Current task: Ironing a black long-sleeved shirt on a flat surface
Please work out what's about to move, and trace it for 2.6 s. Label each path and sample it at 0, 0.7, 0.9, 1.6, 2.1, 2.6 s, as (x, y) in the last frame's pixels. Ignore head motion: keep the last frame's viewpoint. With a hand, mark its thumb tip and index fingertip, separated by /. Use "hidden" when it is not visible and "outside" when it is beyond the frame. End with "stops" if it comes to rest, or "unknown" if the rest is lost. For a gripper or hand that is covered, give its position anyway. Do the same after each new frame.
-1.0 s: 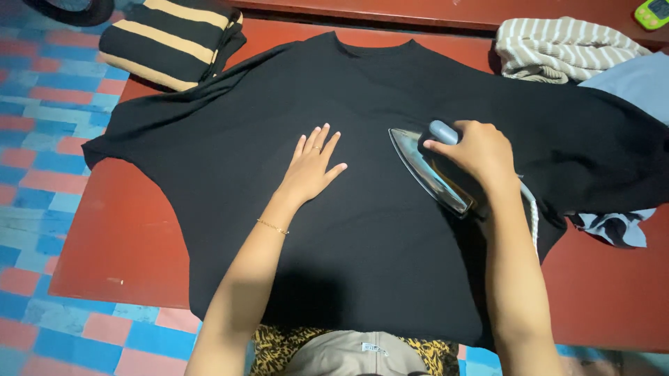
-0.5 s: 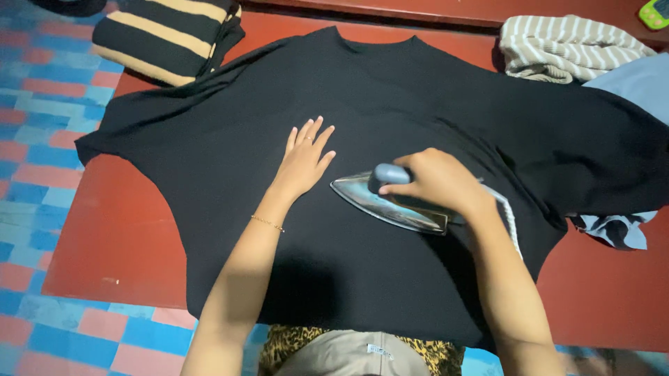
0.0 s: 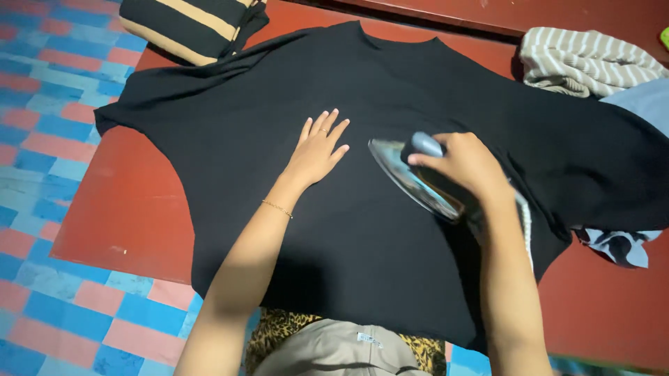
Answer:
steel clothes iron with blue-grey handle: (422, 175) (424, 189) (422, 176) (419, 175) (414, 194) (401, 219)
left hand: (345, 147)/(347, 122) (346, 147)/(346, 123) (350, 144)/(353, 122) (357, 156)/(360, 132) (352, 152)/(357, 128) (364, 162)/(381, 154)
right hand: (410, 164)/(429, 155) (420, 186)/(428, 172) (413, 169)/(434, 155) (412, 169)/(429, 157) (415, 193)/(414, 174) (402, 225)/(405, 212)

